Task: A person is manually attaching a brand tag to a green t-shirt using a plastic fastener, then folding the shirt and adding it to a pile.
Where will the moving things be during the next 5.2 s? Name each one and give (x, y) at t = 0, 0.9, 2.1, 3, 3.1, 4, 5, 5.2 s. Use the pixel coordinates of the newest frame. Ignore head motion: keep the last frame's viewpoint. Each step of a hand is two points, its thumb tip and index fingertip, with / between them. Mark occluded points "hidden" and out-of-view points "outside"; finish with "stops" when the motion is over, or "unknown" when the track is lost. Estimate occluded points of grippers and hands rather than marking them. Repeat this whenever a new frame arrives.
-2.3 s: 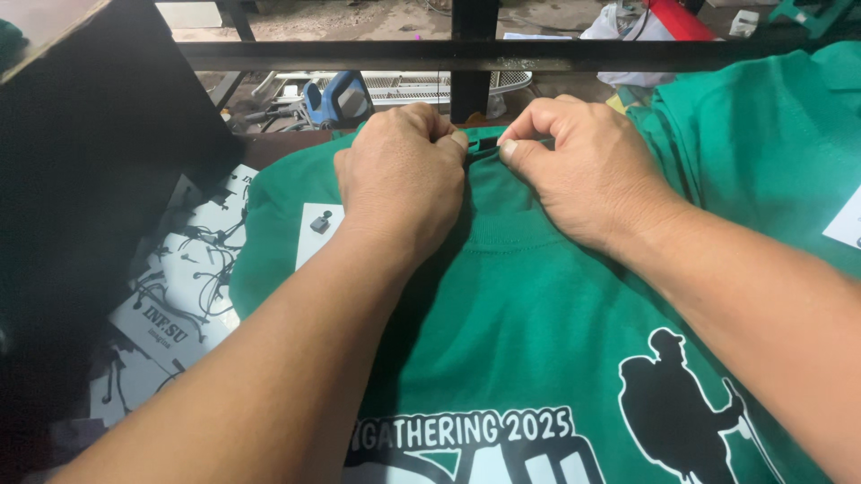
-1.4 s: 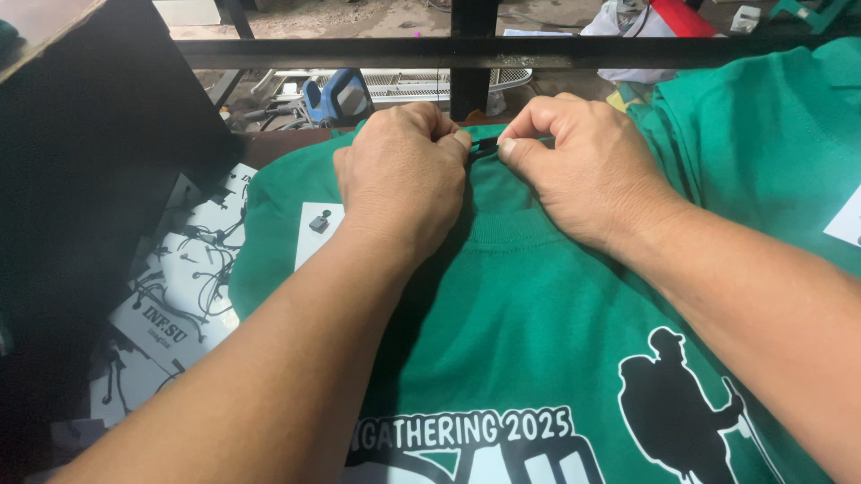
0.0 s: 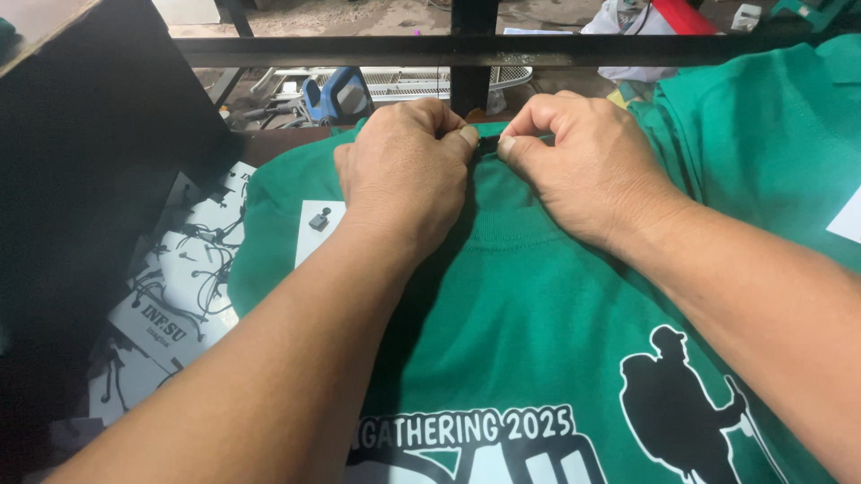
left hand: (468, 132)/(466, 159) (468, 133)/(463, 158) (448, 125)/(443, 141) (460, 131)/(454, 144) (460, 128)/(456, 145) (456, 119)/(460, 140) (460, 125)/(464, 150) (458, 126)/(461, 151)
right hand: (506, 143)/(506, 151) (504, 143)/(504, 150) (479, 149)/(497, 146) (487, 140)/(499, 138) (504, 114)/(514, 131) (516, 134)/(516, 146) stops

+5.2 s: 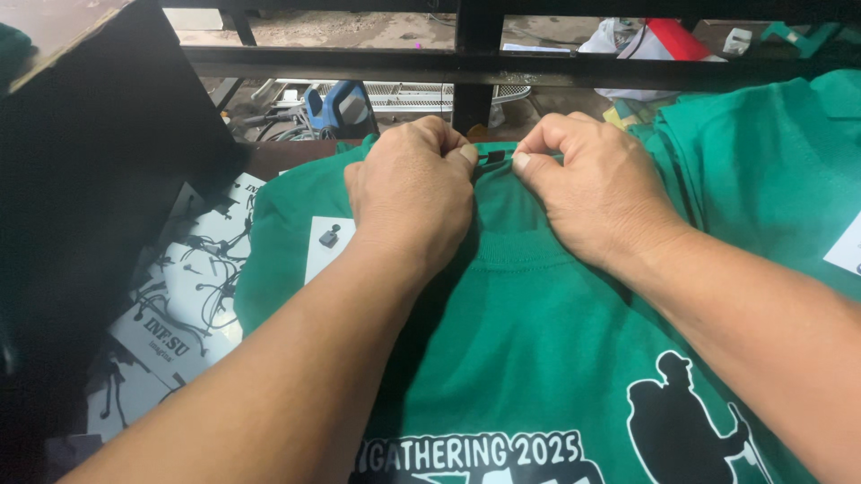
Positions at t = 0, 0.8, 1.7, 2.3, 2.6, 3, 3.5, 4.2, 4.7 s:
left hand: (466, 147)/(467, 171) (470, 144)/(471, 172) (478, 152)/(479, 176) (485, 155)/(480, 178) (481, 137)/(471, 175) (482, 159)/(476, 168) stops

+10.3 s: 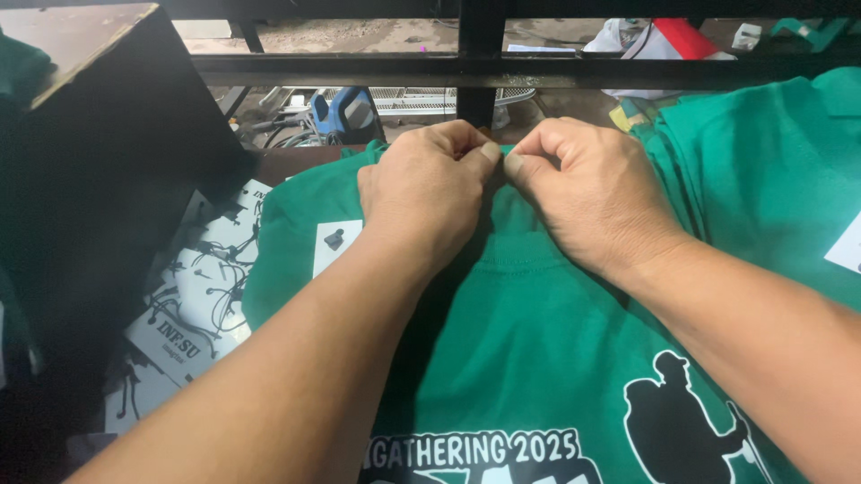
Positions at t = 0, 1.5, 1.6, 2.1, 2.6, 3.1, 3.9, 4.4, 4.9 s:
left hand: (487, 151)/(496, 176) (486, 157)/(480, 167) (482, 138)/(475, 153) (473, 152)/(469, 163) (482, 155)/(472, 174) (470, 145)/(470, 161) (478, 154)/(470, 172) (483, 163)/(476, 172) (487, 168)/(473, 172)

